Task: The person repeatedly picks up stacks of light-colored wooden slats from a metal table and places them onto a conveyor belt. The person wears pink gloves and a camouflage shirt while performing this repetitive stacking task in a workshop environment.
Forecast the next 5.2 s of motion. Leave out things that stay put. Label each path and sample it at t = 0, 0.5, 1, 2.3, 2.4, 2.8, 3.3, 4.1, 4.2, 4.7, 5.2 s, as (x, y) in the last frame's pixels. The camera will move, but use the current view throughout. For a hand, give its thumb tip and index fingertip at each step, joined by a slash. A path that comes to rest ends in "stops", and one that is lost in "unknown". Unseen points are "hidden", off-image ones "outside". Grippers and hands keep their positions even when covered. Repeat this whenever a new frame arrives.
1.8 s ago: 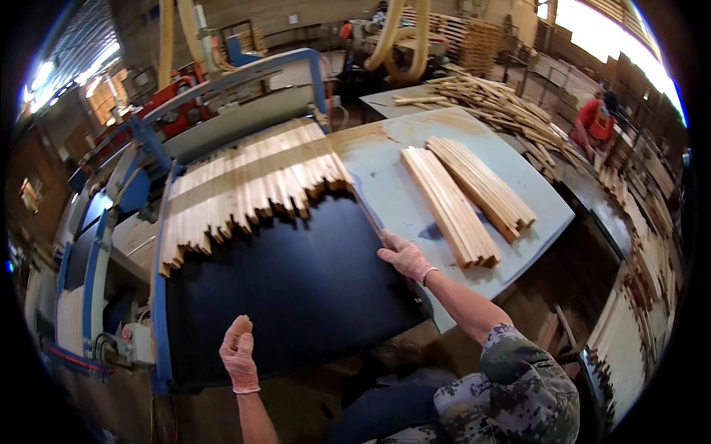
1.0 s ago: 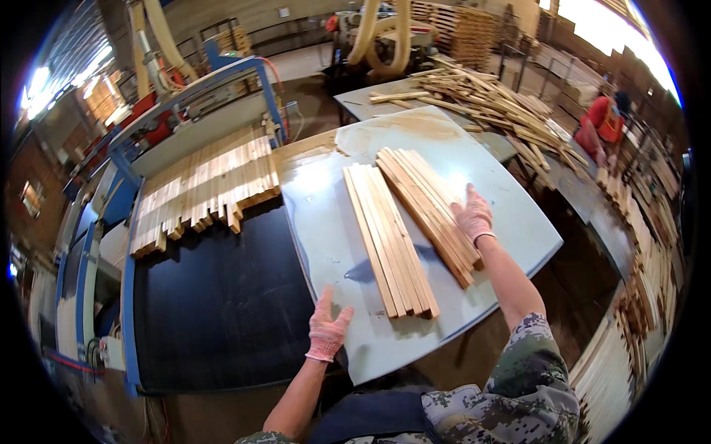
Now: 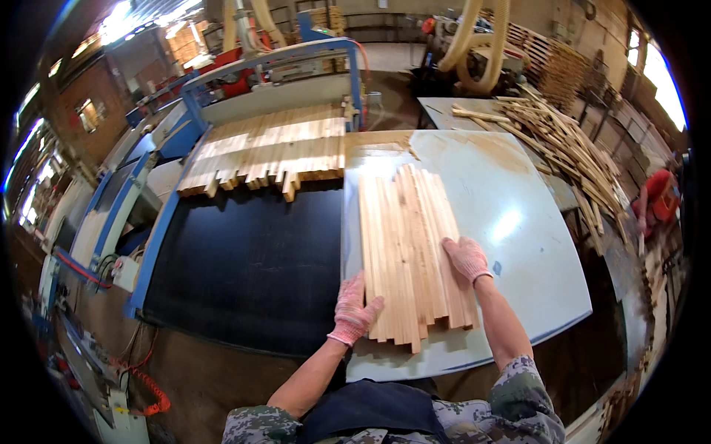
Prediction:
left hand: (384, 299)/(366, 272) (395, 270)/(370, 248) (393, 267)/(369, 247) (392, 273)/(368, 251) stops
right hand: (449, 239)/(460, 249) (474, 229)/(466, 235) (469, 220)/(472, 210) (470, 225)/(474, 215) stops

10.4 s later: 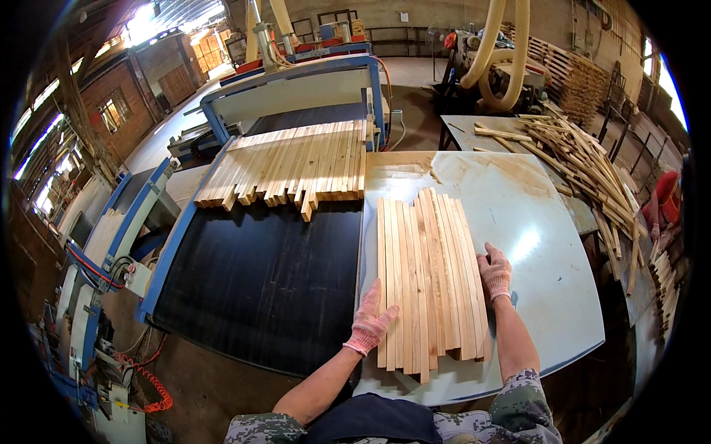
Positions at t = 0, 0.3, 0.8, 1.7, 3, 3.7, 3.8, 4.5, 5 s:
bundle of light wooden slats: (430, 282) (430, 281) (437, 277) (340, 291) (220, 225) hidden hidden hidden hidden
left hand: (397, 308)/(377, 281) (398, 308)/(377, 281) (405, 304)/(382, 277) (292, 310)/(279, 285) (223, 288)/(226, 271) (361, 409)/(354, 407) (350, 407)/(345, 403) (496, 423)/(491, 422) outside
right hand: (482, 256)/(489, 245) (482, 255)/(489, 245) (489, 248)/(483, 261) (346, 287)/(366, 293) (276, 398)/(281, 398) outside outside outside unknown

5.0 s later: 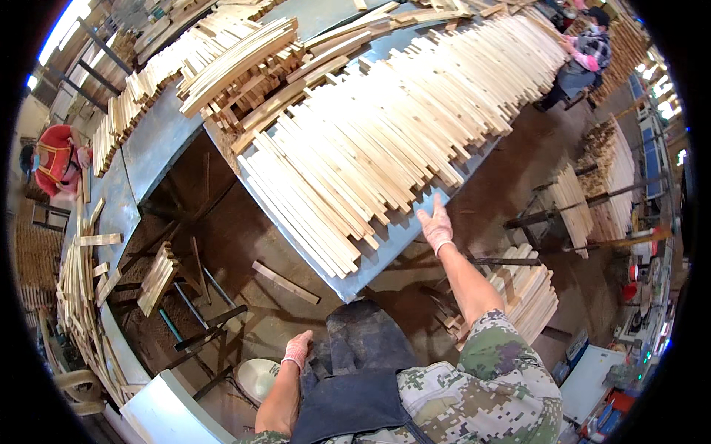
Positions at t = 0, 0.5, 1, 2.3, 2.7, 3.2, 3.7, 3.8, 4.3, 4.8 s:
wide batch of light wooden slats: (333, 183) (333, 183) (345, 166) (348, 232) (342, 244) (242, 299) (214, 437) outside outside outside
left hand: (310, 330)/(313, 335) (296, 264)/(300, 272) (258, 217)/(273, 221) (291, 273)/(296, 269) (284, 288)/(288, 280) (239, 360)/(239, 343) outside outside outside outside
right hand: (418, 212)/(437, 195) (447, 187)/(465, 168) (439, 205)/(442, 193) (433, 247)/(431, 245) (435, 255)/(432, 254) (361, 226)/(356, 217) (198, 370)/(198, 360) (195, 402)/(195, 395) outside/(195, 441) outside

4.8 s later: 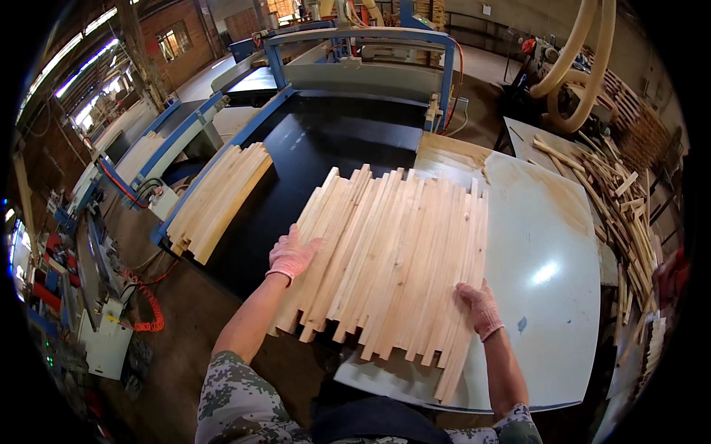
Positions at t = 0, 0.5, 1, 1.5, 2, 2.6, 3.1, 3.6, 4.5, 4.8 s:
wide batch of light wooden slats: (386, 264) (326, 242) (324, 240) (365, 139) (365, 139) (365, 139) (365, 139) (365, 139) hidden hidden
left hand: (319, 242)/(290, 227) (254, 222)/(236, 207) (248, 219)/(234, 205) (174, 215)/(154, 205) (174, 216)/(159, 202) (267, 325)/(286, 332) (330, 412)/(342, 412) (396, 441)/(398, 436) outside outside
right hand: (460, 287)/(467, 275) (359, 256)/(379, 251) (360, 256)/(382, 269) (397, 272)/(408, 259) (387, 268)/(402, 255) (376, 294)/(392, 281) (382, 403)/(394, 394) outside outside outside

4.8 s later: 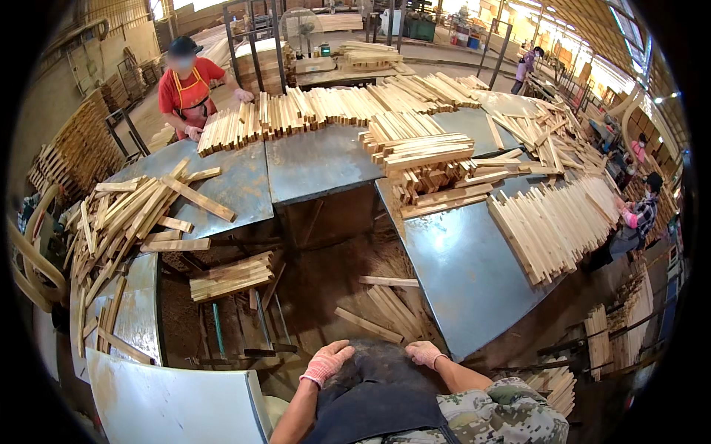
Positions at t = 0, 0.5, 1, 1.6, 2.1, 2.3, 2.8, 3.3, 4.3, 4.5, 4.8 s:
small handful of wooden slats: (264, 114) (264, 114) (264, 114) (264, 114) (264, 114) (264, 114) (268, 115) (258, 118) (395, 116) (418, 137) (420, 140)
left hand: (352, 349)/(346, 343) (318, 329)/(318, 329) (339, 254)/(335, 260) (326, 205)/(326, 213) (284, 137)/(274, 138) (276, 126)/(269, 126) (272, 129)/(262, 124) (262, 128)/(249, 123) (379, 124)/(381, 113) (403, 143)/(407, 128) (404, 148)/(405, 135)
right hand: (408, 349)/(406, 353) (387, 309)/(389, 313) (373, 260)/(374, 266) (332, 203)/(334, 206) (334, 169)/(335, 177) (337, 169)/(336, 178) (340, 170)/(337, 179) (335, 169)/(333, 175) (334, 156)/(332, 163) (355, 176)/(355, 183) (377, 237)/(380, 249)

